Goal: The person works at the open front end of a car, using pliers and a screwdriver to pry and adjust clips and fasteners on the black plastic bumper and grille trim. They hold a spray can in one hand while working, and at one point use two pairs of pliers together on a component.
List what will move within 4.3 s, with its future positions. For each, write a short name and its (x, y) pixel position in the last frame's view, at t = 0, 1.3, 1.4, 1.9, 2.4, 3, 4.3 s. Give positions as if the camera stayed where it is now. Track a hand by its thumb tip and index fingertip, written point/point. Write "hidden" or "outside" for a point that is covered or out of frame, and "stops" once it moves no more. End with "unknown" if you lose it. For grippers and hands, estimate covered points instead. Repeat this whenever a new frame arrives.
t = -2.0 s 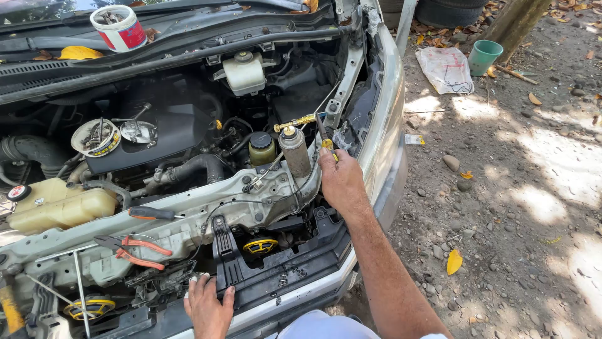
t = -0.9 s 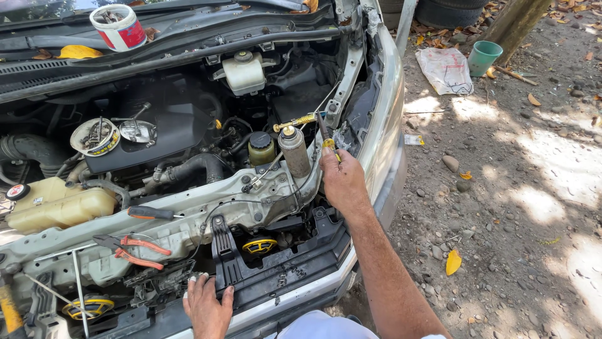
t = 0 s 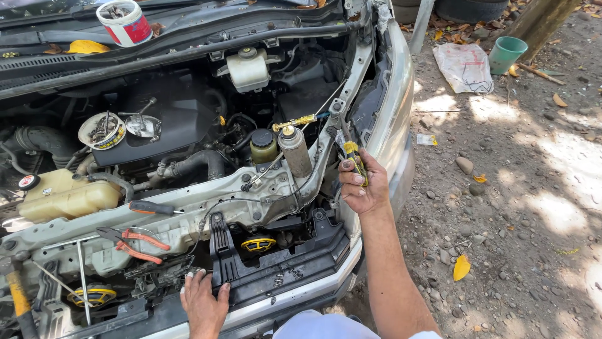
yellow-handled long-nose pliers: (352, 153) (342, 152) stops
right hand: (365, 150)/(352, 156) (357, 150)/(347, 161) (358, 150)/(347, 160) (355, 151)/(340, 155) (353, 150)/(338, 152) stops

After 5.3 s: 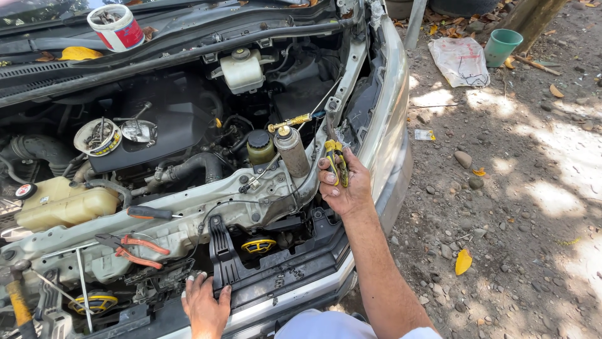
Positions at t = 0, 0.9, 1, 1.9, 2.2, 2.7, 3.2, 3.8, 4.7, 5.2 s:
right hand: (348, 149)/(333, 151) (335, 152)/(343, 154) (333, 153)/(343, 152) (328, 154)/(338, 154) (328, 154)/(336, 156) (328, 154)/(336, 156) (328, 154)/(338, 155) (323, 154)/(336, 154) (318, 152)/(332, 155) (317, 152)/(331, 154)

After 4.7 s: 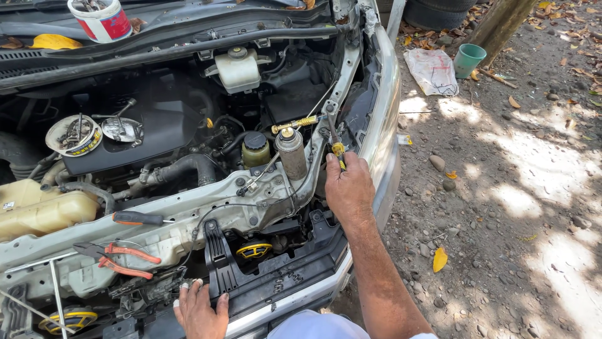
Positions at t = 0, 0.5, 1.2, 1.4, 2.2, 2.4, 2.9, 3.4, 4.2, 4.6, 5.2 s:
yellow-handled long-nose pliers: (338, 149) (337, 148) (339, 148) (339, 149) (340, 147) (339, 149) (339, 242) (304, 322) (301, 297) stops
right hand: (331, 157)/(341, 160) (330, 157)/(341, 159) (331, 157)/(342, 158) (331, 157)/(342, 158) (333, 156)/(344, 156) (331, 156)/(343, 157) (336, 251)/(341, 255) (301, 331)/(306, 332) (298, 304)/(306, 311) stops

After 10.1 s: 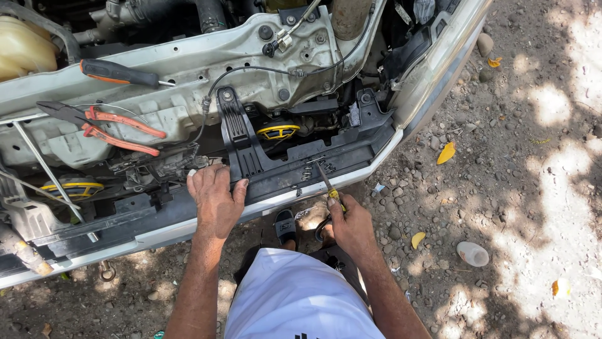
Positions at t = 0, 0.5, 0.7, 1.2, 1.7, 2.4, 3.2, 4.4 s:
right hand: (332, 201)/(335, 198) (330, 200)/(329, 194) (331, 200)/(330, 190) (335, 214)/(328, 202) (335, 209)/(332, 198) (331, 194)/(334, 194) stops

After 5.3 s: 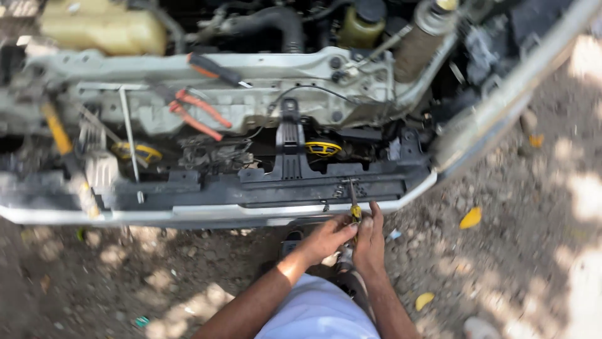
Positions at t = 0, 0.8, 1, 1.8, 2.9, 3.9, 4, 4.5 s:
yellow-handled long-nose pliers: (356, 213) (365, 226) (367, 237) (350, 215) (346, 210) stops
orange-handled combination pliers: (183, 105) (188, 99) (178, 95) (402, 204) (366, 208) stops
left hand: (354, 228)/(354, 220) (378, 228)/(365, 221) (371, 231)/(368, 214) (357, 221)/(353, 218) (353, 217)/(349, 216) stops
right hand: (368, 220)/(373, 203) (184, 125)/(185, 91) (176, 107)/(175, 88) (394, 233)/(393, 226) (366, 236)/(372, 212) stops

